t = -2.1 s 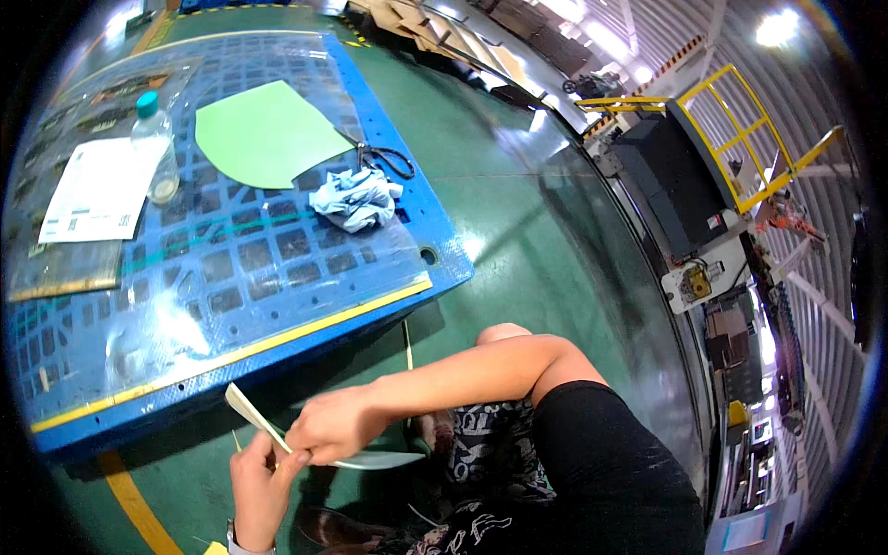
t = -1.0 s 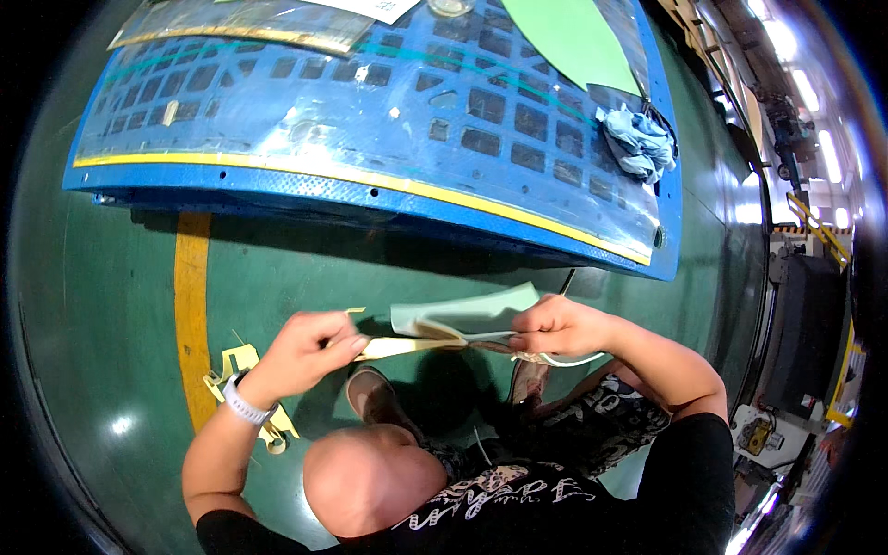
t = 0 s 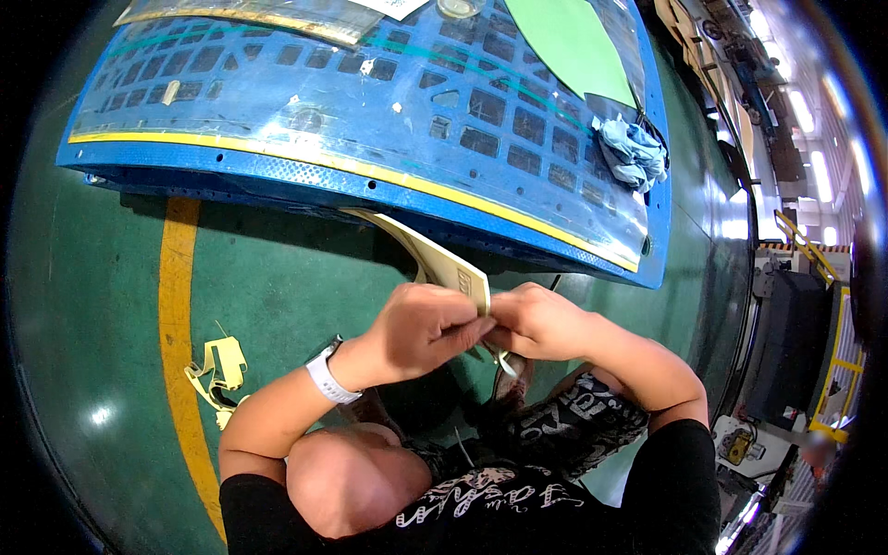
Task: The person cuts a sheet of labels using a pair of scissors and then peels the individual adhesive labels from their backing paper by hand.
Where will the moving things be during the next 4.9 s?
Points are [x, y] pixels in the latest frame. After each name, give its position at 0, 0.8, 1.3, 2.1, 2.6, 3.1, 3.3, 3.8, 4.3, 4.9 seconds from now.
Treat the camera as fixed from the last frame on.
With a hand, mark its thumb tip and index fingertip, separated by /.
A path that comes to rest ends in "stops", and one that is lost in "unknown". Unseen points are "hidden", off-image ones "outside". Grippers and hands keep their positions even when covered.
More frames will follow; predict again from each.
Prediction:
pale green and yellow label sheet: [455, 284] [450, 311] [451, 343] [497, 303] [428, 299] [430, 329] [423, 307] [419, 318] [409, 299] [402, 339]
yellow backing paper strip: hidden [416, 312] [432, 332] [283, 312] [247, 322] stops
left hand: [484, 328]/[454, 329] [387, 327]/[377, 331] [461, 292]/[446, 329] [232, 299]/[242, 319] [460, 331]/[453, 333] [445, 328]/[431, 338] [449, 347]/[438, 342] [418, 345]/[398, 352] [449, 341]/[421, 348] [423, 382]/[385, 397]
right hand: [486, 341]/[496, 328] [495, 336]/[504, 352] [472, 353]/[484, 348] [583, 243]/[571, 258] [470, 346]/[483, 337] [461, 368]/[465, 356] [447, 363]/[457, 354] [448, 346]/[478, 354] [446, 348]/[468, 341] [460, 378]/[493, 370]

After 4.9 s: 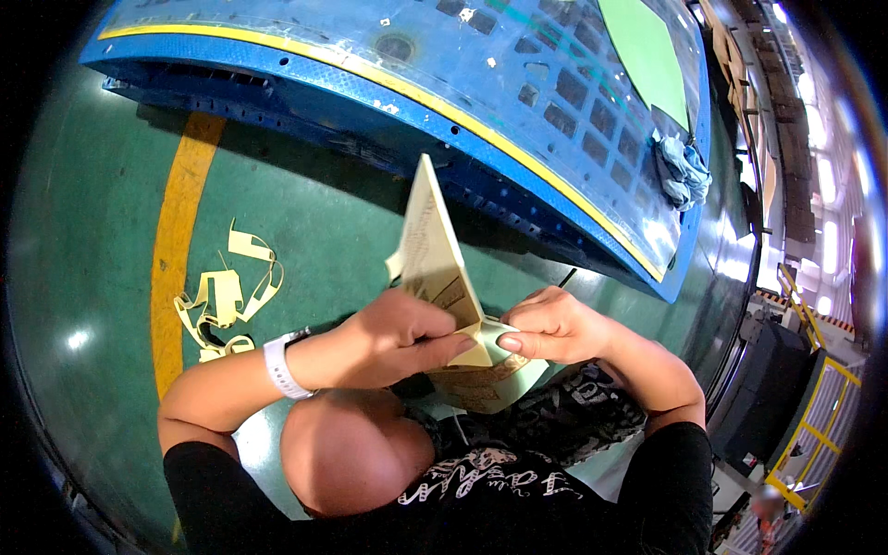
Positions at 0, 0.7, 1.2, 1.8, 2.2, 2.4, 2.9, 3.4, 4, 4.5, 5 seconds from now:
pale green and yellow label sheet: [451, 298] [433, 265] [470, 279] [479, 292] [448, 298] [433, 301] [466, 286] [457, 275] [451, 285] [474, 290] [439, 269]
left hand: [469, 348]/[422, 358] [460, 325]/[443, 323] [465, 335]/[448, 330] [493, 354]/[461, 350] [425, 366]/[386, 365] [425, 344]/[397, 347] [468, 305]/[457, 289] [497, 312]/[470, 319] [453, 329]/[434, 337] [462, 306]/[462, 298] [448, 302]/[460, 298]
right hand: [506, 348]/[533, 346] [475, 322]/[476, 316] [482, 323]/[484, 322] [489, 363]/[516, 350] [521, 343]/[543, 348] [494, 340]/[518, 352] [477, 330]/[497, 329] [475, 334]/[499, 313] [495, 350]/[514, 344] [475, 324]/[499, 322] [470, 323]/[488, 319]

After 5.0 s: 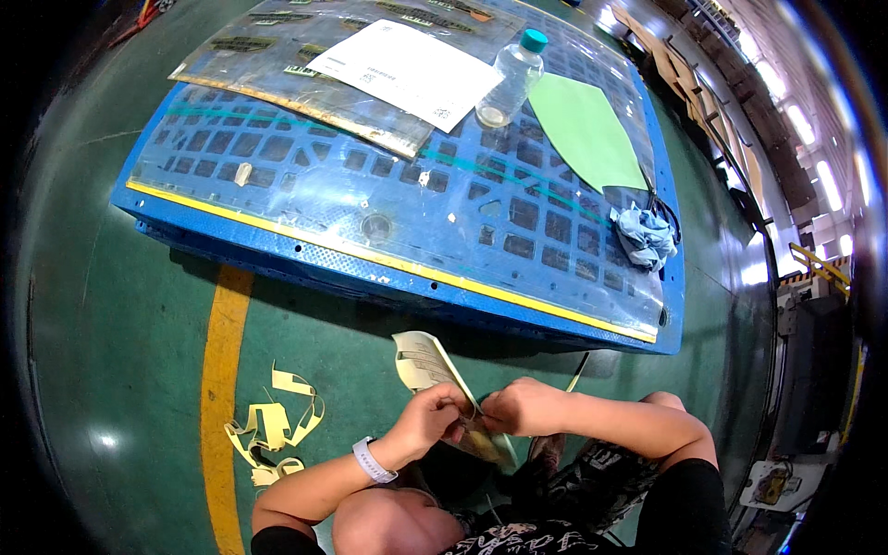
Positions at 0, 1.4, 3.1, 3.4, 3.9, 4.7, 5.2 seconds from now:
pale green and yellow label sheet: [451, 388] [462, 403] [470, 406] [458, 399] [465, 417] [438, 392] [417, 398]
white printed paper form: [407, 72] [407, 72] [407, 72] [407, 72] [407, 72] [407, 72] [380, 73]
left hand: [463, 413]/[473, 409] [477, 429]/[467, 434] [465, 407]/[462, 398] [483, 399]/[473, 398] [467, 442]/[453, 436] [441, 412]/[433, 410] [421, 406]/[408, 413]
right hand: [484, 426]/[500, 420] [490, 438]/[509, 430] [479, 419]/[479, 413] [473, 422]/[475, 413] [493, 446]/[501, 437] [461, 165]/[455, 139] [483, 85]/[489, 72]

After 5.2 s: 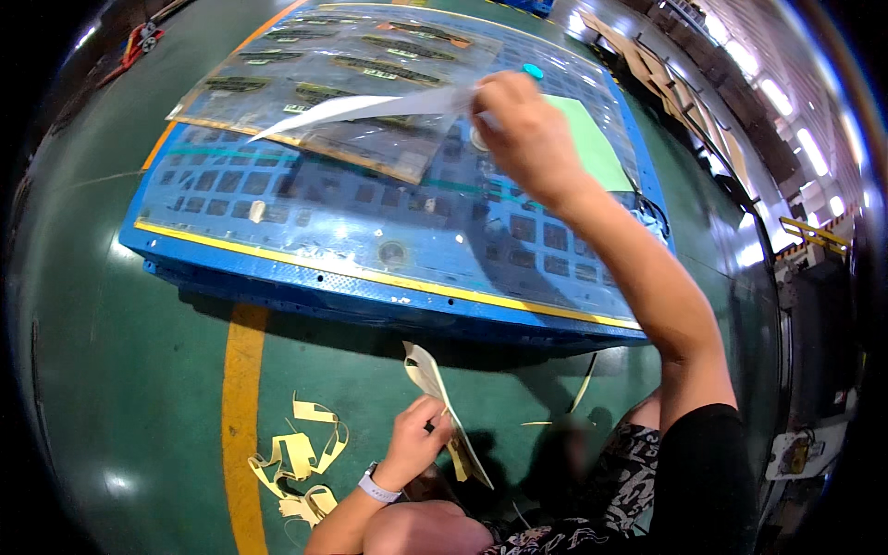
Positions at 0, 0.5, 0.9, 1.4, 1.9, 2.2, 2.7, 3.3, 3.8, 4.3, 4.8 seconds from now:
pale green and yellow label sheet: [444, 409] [451, 408] [478, 413] [471, 397] [511, 407] [509, 400] [502, 399] [507, 405] [516, 406] [496, 404] [493, 398]
white printed paper form: [382, 108] [647, 238] [465, 227] [462, 235] stops
left hand: [449, 416]/[437, 424] [456, 405]/[450, 393] [486, 423]/[478, 417] [485, 410]/[482, 406] [510, 412]/[516, 402] [507, 404]/[511, 396] [516, 412]/[513, 397] [530, 408]/[520, 407] [511, 422]/[498, 427] [497, 411]/[494, 401] [490, 402]/[491, 394]
right hand: [481, 116]/[485, 104] [743, 198]/[726, 151] [370, 182]/[373, 183] [497, 433]/[524, 403] [530, 425]/[535, 419] [524, 411]/[523, 401] [525, 416]/[527, 412] [523, 424]/[534, 413] [539, 430]/[553, 425] [515, 432]/[525, 425] [506, 409]/[514, 401]

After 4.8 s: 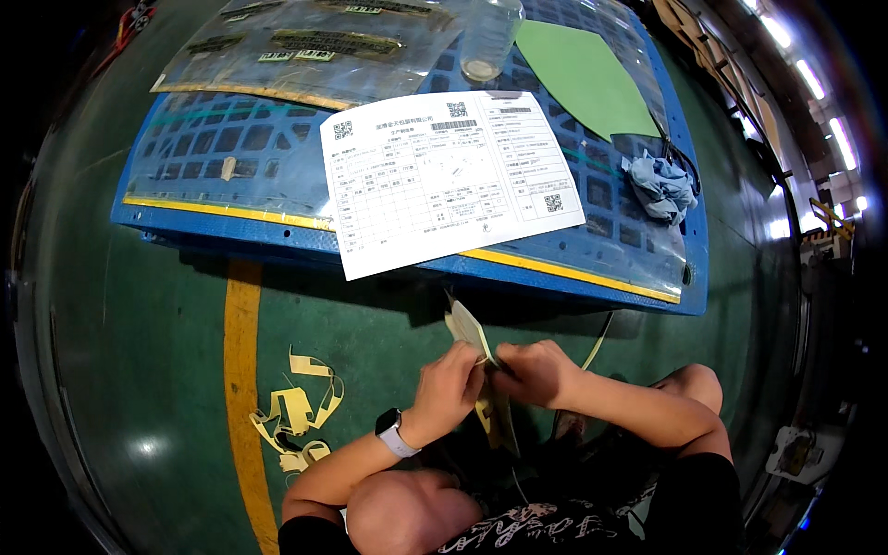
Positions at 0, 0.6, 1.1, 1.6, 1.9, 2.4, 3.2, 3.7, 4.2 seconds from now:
pale green and yellow label sheet: [483, 364] [474, 372] [494, 390] [485, 386] [487, 380] [482, 384] [489, 368] [477, 395] [483, 391]
left hand: [478, 368]/[480, 359] [493, 383]/[478, 378] [491, 402]/[484, 393] [479, 396]/[476, 392] [475, 376]/[467, 377] [489, 376]/[478, 371] [509, 390]/[509, 387] [491, 429]/[474, 427] [491, 418]/[474, 417]
right hand: [496, 376]/[507, 367] [503, 393]/[506, 385] [512, 409]/[520, 402] [507, 402]/[522, 393] [497, 396]/[511, 388] [502, 391]/[507, 385] [511, 400]/[518, 379] [517, 429]/[534, 416] [505, 424]/[517, 411]

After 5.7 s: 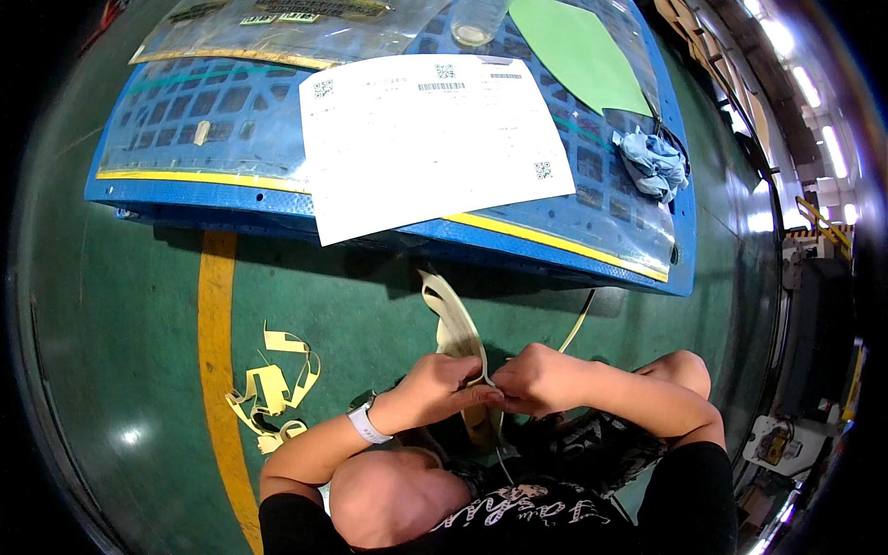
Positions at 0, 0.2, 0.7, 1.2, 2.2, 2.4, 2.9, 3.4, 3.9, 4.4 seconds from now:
pale green and yellow label sheet: [469, 358] [469, 354] [357, 354] [397, 345] [450, 371] [456, 375] [456, 358] [470, 362] [475, 354] [485, 378]
left hand: [494, 395]/[467, 384] [493, 384]/[472, 378] [293, 337]/[324, 324] [437, 385]/[427, 379] [344, 401]/[317, 404] [364, 398]/[344, 401] [492, 385]/[454, 357] [473, 379]/[454, 378] [505, 377]/[485, 379] [389, 404]/[355, 403]
right hand: [497, 406]/[510, 392] [496, 399]/[503, 381] [462, 354]/[472, 346] [420, 414]/[407, 371] [537, 387]/[558, 387] [524, 389]/[544, 391] [495, 408]/[500, 392] [508, 394]/[499, 383] [505, 390]/[515, 365] [539, 391]/[556, 377]

